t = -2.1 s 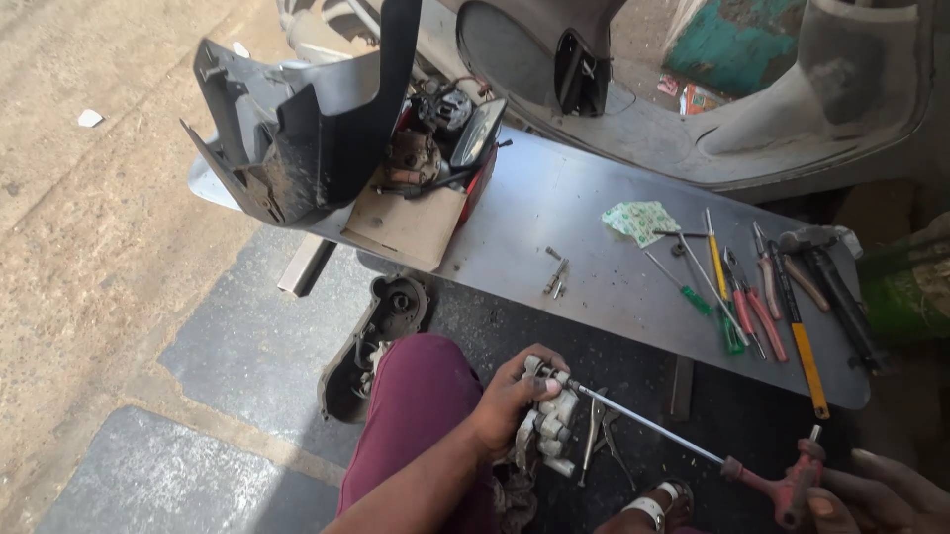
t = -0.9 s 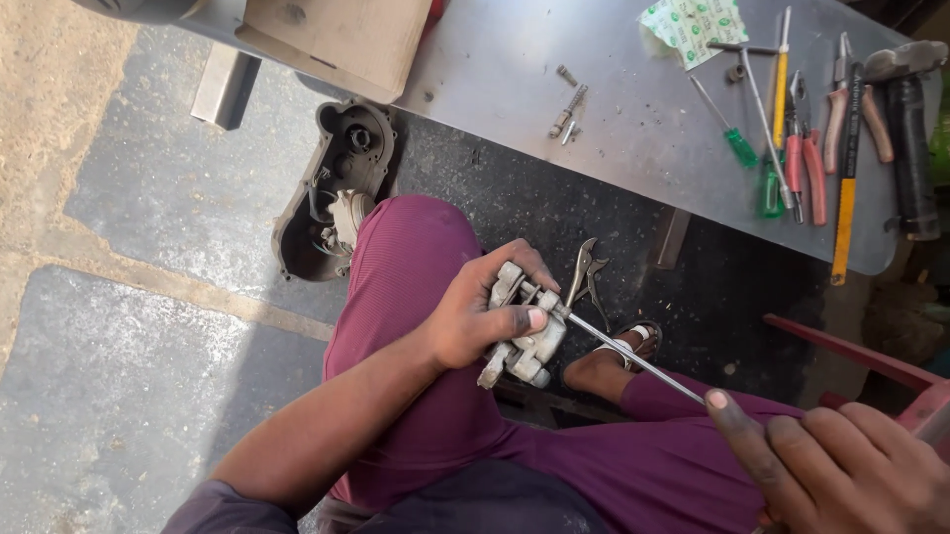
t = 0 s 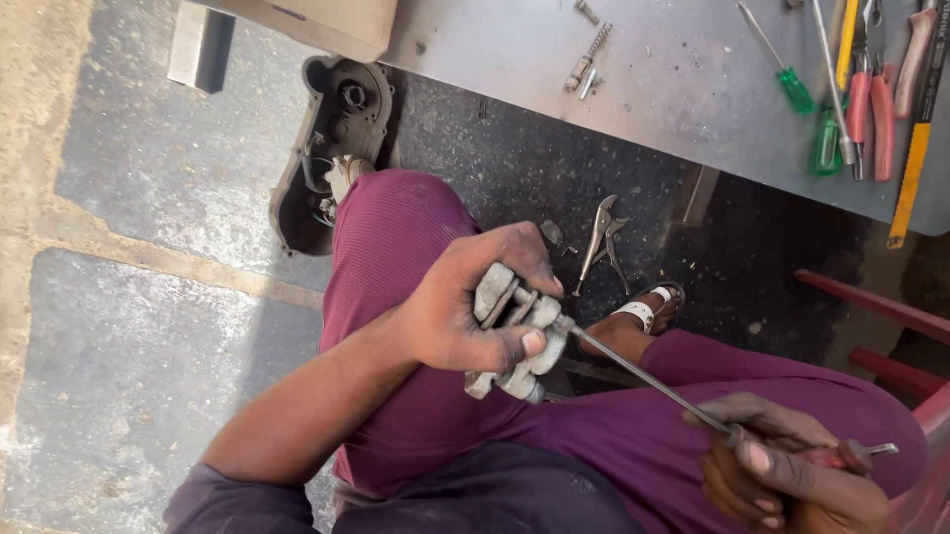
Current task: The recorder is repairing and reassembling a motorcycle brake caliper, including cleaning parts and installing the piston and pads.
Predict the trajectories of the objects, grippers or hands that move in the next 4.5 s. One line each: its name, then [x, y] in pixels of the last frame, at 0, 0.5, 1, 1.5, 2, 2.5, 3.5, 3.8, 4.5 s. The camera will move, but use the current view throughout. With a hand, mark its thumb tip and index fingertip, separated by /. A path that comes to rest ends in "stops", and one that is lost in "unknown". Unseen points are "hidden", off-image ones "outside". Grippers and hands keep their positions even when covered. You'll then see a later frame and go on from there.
grey metal brake caliper: [517, 332] [570, 375] [589, 368] [571, 347] [558, 345] [556, 317] [561, 357] [545, 324] [576, 340]
red T-handle wrench: [730, 433] [684, 379] [665, 313] [667, 331] [777, 397] [790, 338] [794, 437] [740, 373] [593, 274]
left hand: [535, 344]/[545, 292] [588, 411]/[608, 321] [594, 369]/[621, 315] [587, 374]/[602, 303] [574, 311]/[586, 284] [568, 261]/[582, 250] [584, 316]/[594, 302] [557, 274]/[565, 269] [598, 334]/[599, 303]
right hand: [760, 447]/[698, 420] [683, 390]/[675, 342] [638, 306]/[626, 289] [657, 344]/[661, 314] [814, 418]/[844, 430] [867, 377]/[860, 306] outside/[859, 513] [773, 373]/[763, 337] [614, 323]/[597, 321]

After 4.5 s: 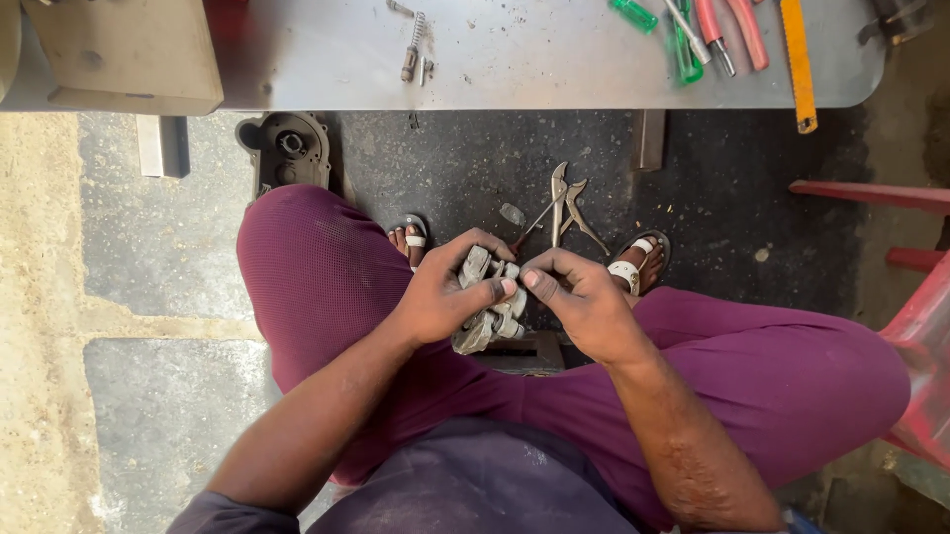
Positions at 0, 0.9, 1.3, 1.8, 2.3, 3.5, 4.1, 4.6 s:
grey metal brake caliper: [488, 301] [491, 326] [482, 343] stops
small metal caliper pin: [521, 273] [528, 306] [527, 332] [530, 340] [533, 334] [529, 339] [526, 345] [521, 337]
left hand: [506, 291]/[506, 262] [512, 325]/[513, 294] [507, 350]/[513, 314] [512, 360]/[515, 325] [515, 354]/[519, 320] [512, 356]/[519, 321] [508, 359]/[515, 323] [505, 352]/[510, 316]
right hand: [527, 278]/[519, 280] [534, 322]/[532, 304] [526, 344]/[531, 337] [532, 352]/[535, 338] [537, 356]/[539, 336] [529, 354]/[537, 344] [528, 359]/[536, 349] [525, 348]/[527, 336]

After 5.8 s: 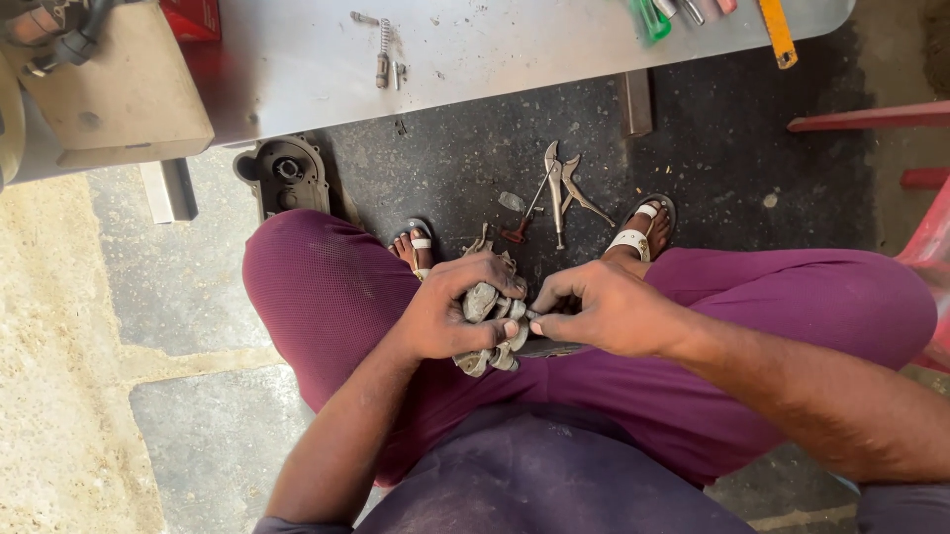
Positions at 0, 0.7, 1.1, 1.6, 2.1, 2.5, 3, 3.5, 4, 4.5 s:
right hand: [538, 327]/[534, 318] [540, 329]/[544, 319] [538, 332]/[536, 316] [541, 336]/[541, 318] [541, 332]/[550, 321] [546, 329]/[542, 312] [545, 333]/[541, 315] [543, 328]/[556, 312] stops

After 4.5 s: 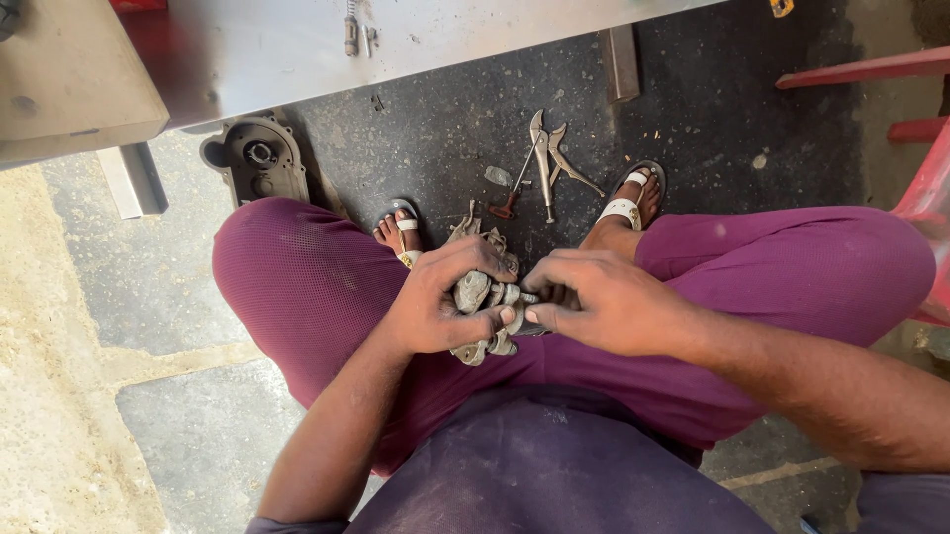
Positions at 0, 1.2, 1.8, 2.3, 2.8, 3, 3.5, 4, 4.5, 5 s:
grey metal brake caliper: [482, 314] [499, 351] [518, 345] [515, 361] [500, 378] [489, 391] [501, 399] [498, 401] [515, 429] [519, 443]
small metal caliper pin: [530, 298] [576, 292] [613, 290] [530, 318] [504, 327] hidden hidden hidden hidden hidden
left hand: [504, 318]/[503, 279] [493, 320]/[503, 299] [540, 346]/[506, 265] [536, 369]/[488, 248] [527, 390]/[493, 251] [509, 393]/[501, 253] [522, 431]/[527, 255] [510, 424]/[523, 265] [541, 457]/[535, 284] [550, 473]/[536, 285]
right hand: [534, 310]/[541, 295] [586, 316]/[577, 304] [632, 302]/[646, 277] [539, 323]/[530, 302] [534, 341]/[493, 317] [561, 383]/[483, 309] [568, 406]/[503, 334] [565, 402]/[504, 328] [578, 419]/[523, 365] [557, 411]/[542, 395]

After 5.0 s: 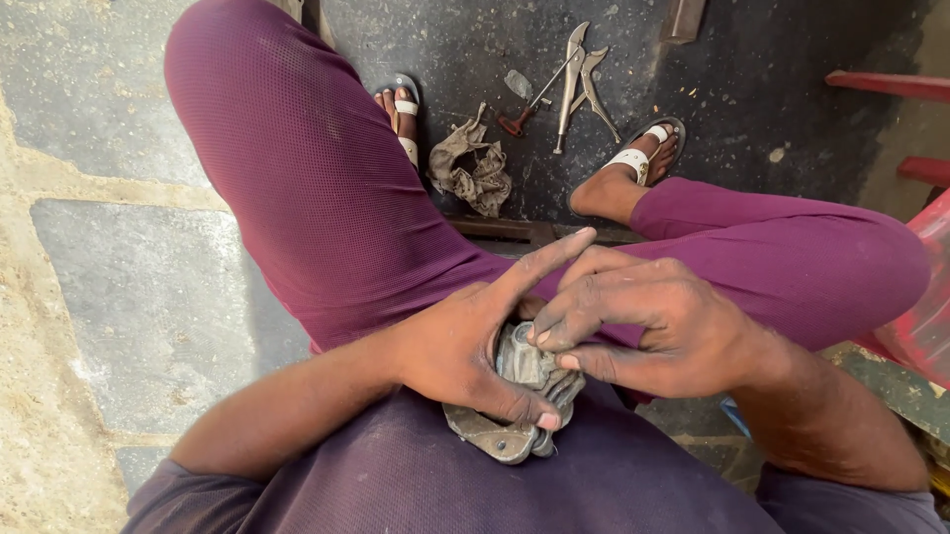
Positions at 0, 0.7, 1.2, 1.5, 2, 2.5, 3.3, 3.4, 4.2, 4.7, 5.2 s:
grey metal brake caliper: [521, 389] [528, 395] [526, 399] [526, 399] [529, 397] [552, 325] [540, 154] [538, 146] [531, 164] stops
left hand: [548, 425]/[578, 226] [542, 443]/[588, 245] [550, 442]/[591, 252] [550, 442]/[595, 259] [535, 431]/[597, 258] [525, 253]/[599, 150] [565, 188]/[567, 139] [566, 193]/[552, 122] [567, 242]/[520, 89] [570, 264]/[530, 105] [563, 254]/[520, 89]
right hand: [569, 364]/[559, 344] [585, 418]/[550, 349] [582, 410]/[546, 355] [579, 405]/[547, 354] [602, 408]/[553, 348] [599, 376]/[608, 269] [587, 221]/[608, 199] [582, 217]/[601, 202] [585, 216]/[578, 174] [576, 235]/[579, 170] [591, 229]/[583, 174]

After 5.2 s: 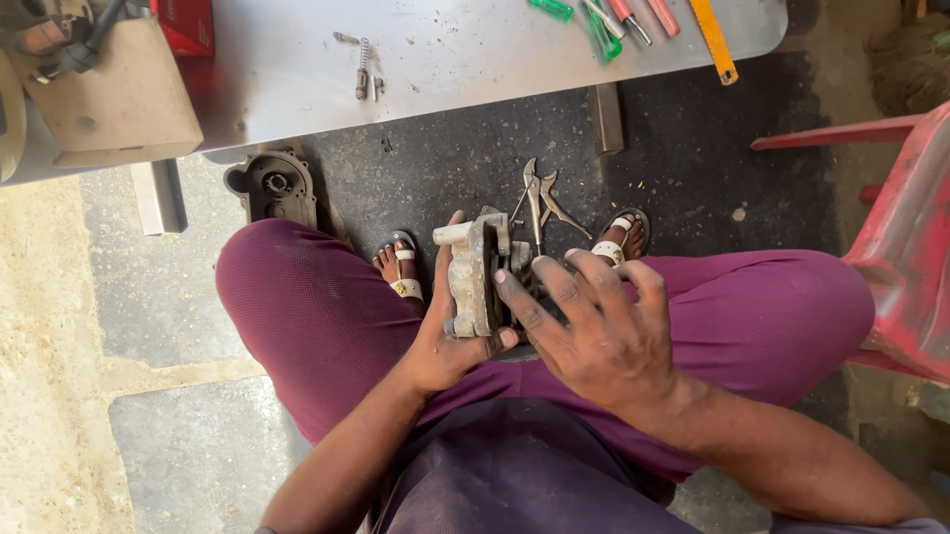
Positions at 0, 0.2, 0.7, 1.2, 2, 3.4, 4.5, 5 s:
grey metal brake caliper: [482, 274] [477, 275] [473, 263] [417, 145] [284, 135] [348, 168] [371, 176] [411, 190]
red T-handle wrench: [518, 209] [518, 209] [518, 209] [518, 209] [518, 209] [626, 210] [614, 213] [659, 250]
left hand: [516, 338]/[460, 218] [517, 332]/[454, 219] [507, 319]/[449, 211] [445, 193]/[435, 116] [302, 148]/[299, 109] [356, 219]/[349, 109] [377, 228]/[375, 113] [410, 233]/[421, 128]
right hand: [528, 315]/[506, 277] [530, 320]/[514, 278] [527, 303]/[493, 270] [591, 180]/[586, 146] [627, 56]/[628, 45] [714, 212]/[729, 198] [742, 230]/[733, 163] [791, 257]/[736, 250]

